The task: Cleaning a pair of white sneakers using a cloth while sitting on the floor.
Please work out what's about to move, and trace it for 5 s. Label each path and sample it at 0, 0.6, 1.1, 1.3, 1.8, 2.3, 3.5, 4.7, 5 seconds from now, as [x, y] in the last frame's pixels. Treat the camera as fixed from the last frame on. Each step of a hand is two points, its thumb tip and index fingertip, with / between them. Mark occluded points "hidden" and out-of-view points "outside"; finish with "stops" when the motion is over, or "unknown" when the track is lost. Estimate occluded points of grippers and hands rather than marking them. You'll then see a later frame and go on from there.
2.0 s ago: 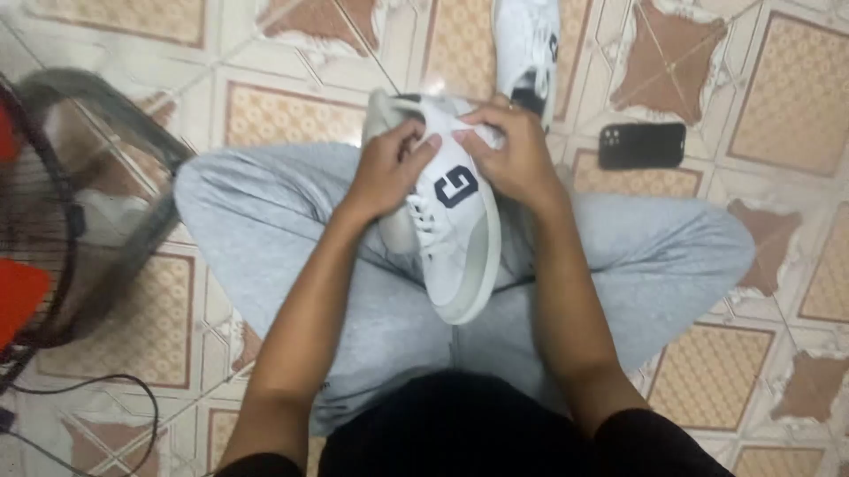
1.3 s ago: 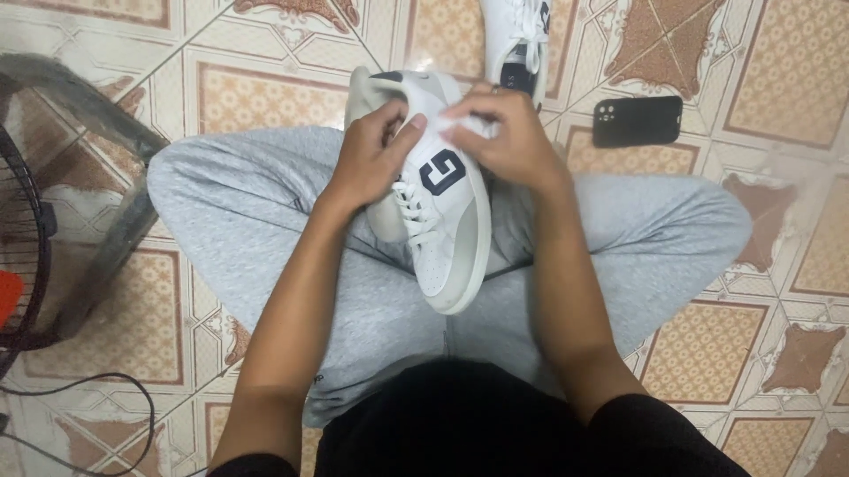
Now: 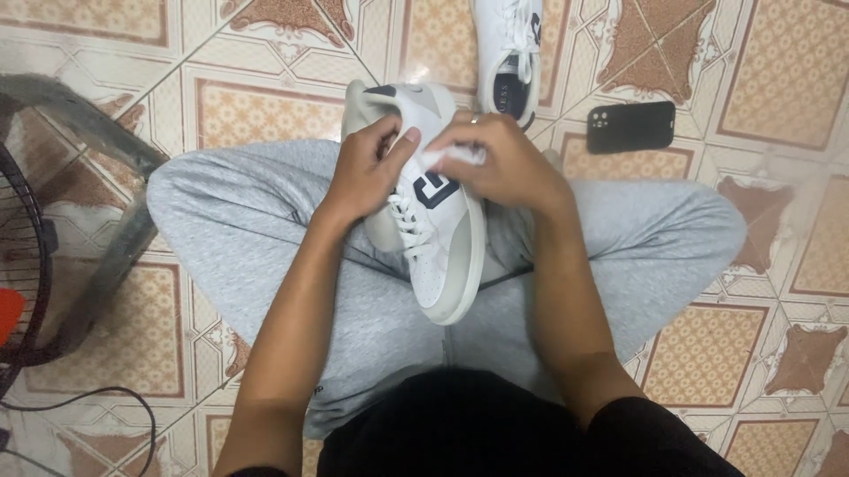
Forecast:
small white cloth: [456, 155] [455, 149] [446, 126] [447, 126] [454, 142] [447, 163] [462, 130] [460, 124] [461, 119]
right hand: [424, 165]/[420, 159] [426, 157]/[418, 146] [424, 132]/[418, 111] [425, 130]/[419, 111] [429, 148]/[421, 132] [421, 176]/[416, 167] [438, 135]/[435, 124] [440, 125]/[436, 116] [438, 121]/[432, 111]

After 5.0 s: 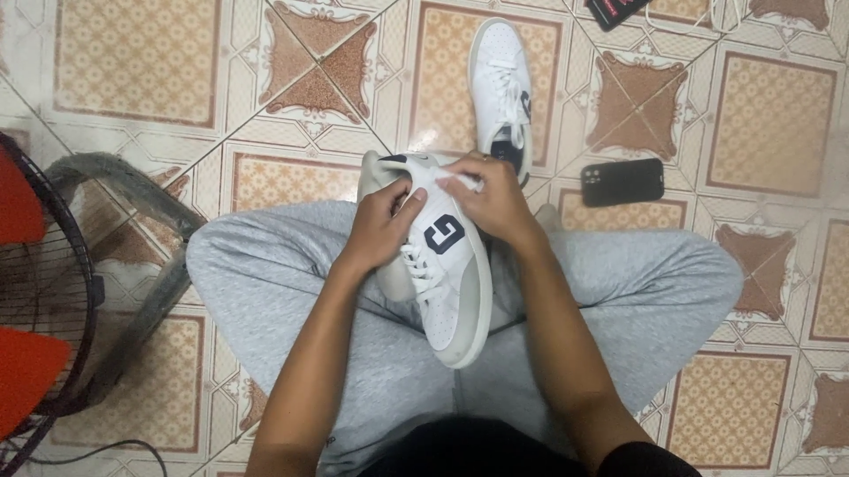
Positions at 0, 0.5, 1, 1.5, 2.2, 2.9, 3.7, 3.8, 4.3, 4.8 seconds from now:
small white cloth: [460, 180] [460, 177] [461, 190] [461, 202] [458, 191] [458, 186] [456, 201] [457, 193] [454, 202] [456, 209]
right hand: [440, 182]/[435, 174] [440, 178]/[439, 169] [440, 195]/[434, 183] [437, 214]/[427, 200] [440, 196]/[431, 185] [436, 189]/[428, 176] [435, 210]/[429, 198] [433, 199]/[427, 189] [431, 212]/[423, 199] [436, 219]/[430, 210]

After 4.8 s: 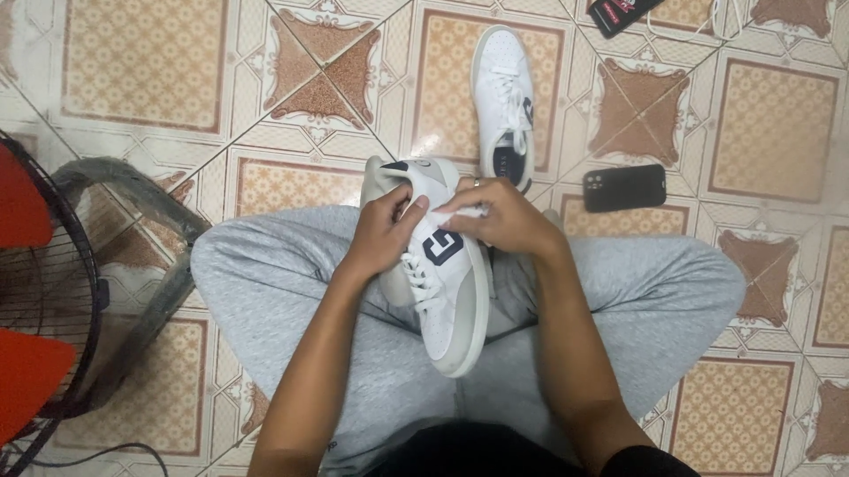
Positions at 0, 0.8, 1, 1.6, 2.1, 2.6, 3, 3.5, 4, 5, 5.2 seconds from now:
small white cloth: [459, 215] [460, 203] [456, 214] [456, 208] [462, 195] [456, 208] [456, 202] [456, 205] [459, 196] [456, 219] [455, 218]
right hand: [439, 225]/[433, 215] [440, 213]/[433, 201] [434, 225]/[427, 214] [437, 218]/[432, 207] [440, 197]/[438, 187] [433, 217]/[428, 208] [436, 209]/[429, 199] [436, 212]/[430, 203] [442, 198]/[436, 189] [437, 230]/[430, 223] [437, 228]/[430, 221]

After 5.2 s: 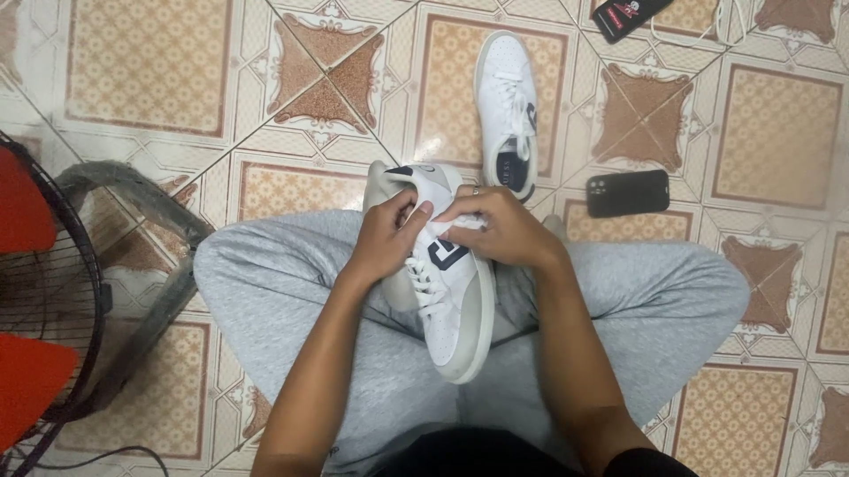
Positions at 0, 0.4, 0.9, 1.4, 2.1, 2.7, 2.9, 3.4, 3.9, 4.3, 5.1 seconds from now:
right hand: [441, 234]/[433, 227] [453, 237]/[450, 233] [448, 253]/[442, 252] [441, 255]/[435, 250] [436, 246]/[429, 240] [435, 238]/[430, 232] [434, 237]/[430, 230] [433, 234]/[429, 228] [432, 231]/[430, 228] [428, 227]/[427, 225] [426, 224]/[424, 223]

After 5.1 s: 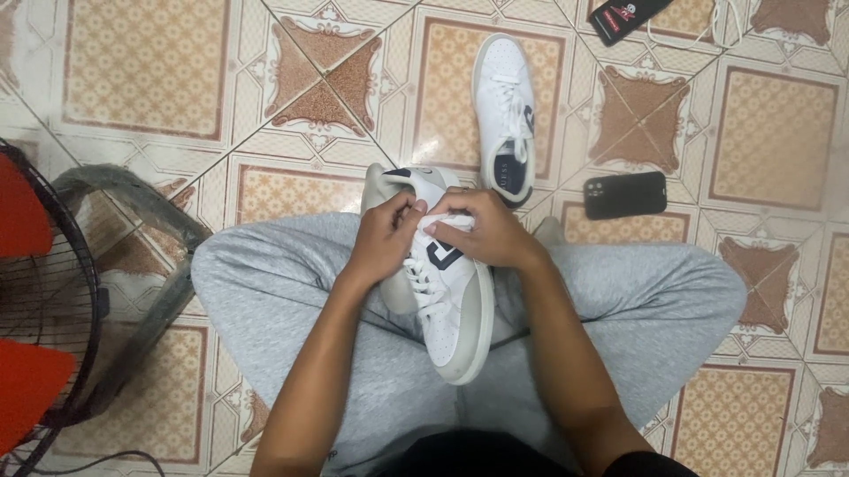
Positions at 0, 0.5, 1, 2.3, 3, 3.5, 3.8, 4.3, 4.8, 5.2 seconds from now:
small white cloth: [448, 221] [447, 222] [446, 221] [447, 219] [447, 219] [447, 218] [447, 217] [447, 217] [453, 217] [460, 201]
right hand: [423, 227]/[421, 226] [421, 226]/[419, 222] [422, 225]/[419, 221] [423, 223]/[418, 218] [424, 223]/[419, 219] [423, 223]/[420, 218] [423, 223]/[420, 218] [423, 221]/[419, 218] [431, 221]/[428, 219] [441, 201]/[437, 196]

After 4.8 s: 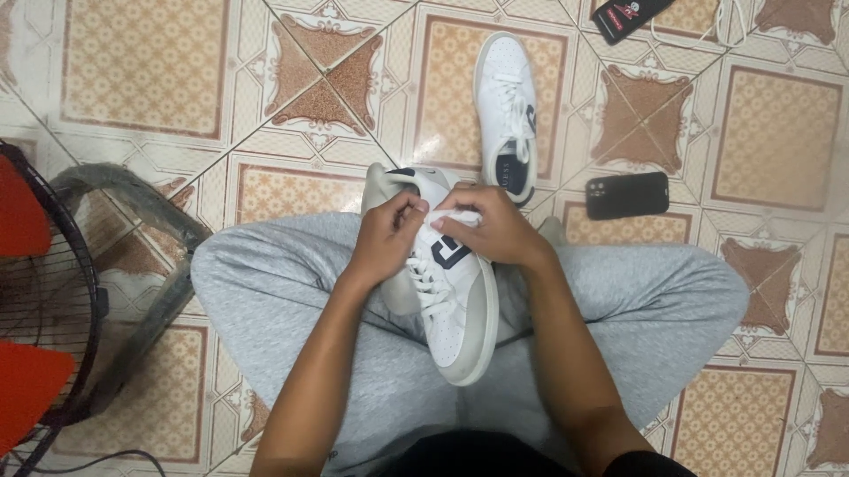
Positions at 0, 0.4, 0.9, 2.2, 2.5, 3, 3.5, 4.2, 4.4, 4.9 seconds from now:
white sneaker with navy G logo: [448, 272] [448, 271] [447, 271] [445, 272] [445, 273] [446, 273] [448, 284] stops
small white cloth: [455, 217] [461, 201] [463, 204] [455, 205] [445, 212] [444, 197] [458, 232] [468, 198] [467, 219] [473, 199]
left hand: [421, 201]/[427, 214] [422, 202]/[425, 218] [424, 203]/[424, 219] [420, 199]/[425, 220] [411, 196]/[419, 224] [425, 202]/[427, 229] [433, 209]/[435, 240] stops
right hand: [433, 222]/[429, 220] [442, 201]/[438, 196] [444, 206]/[443, 203] [436, 212]/[431, 201] [429, 216]/[421, 205] [432, 201]/[426, 196] [438, 241]/[437, 231] [450, 201]/[452, 190] [447, 228]/[447, 218] [455, 206]/[455, 196]

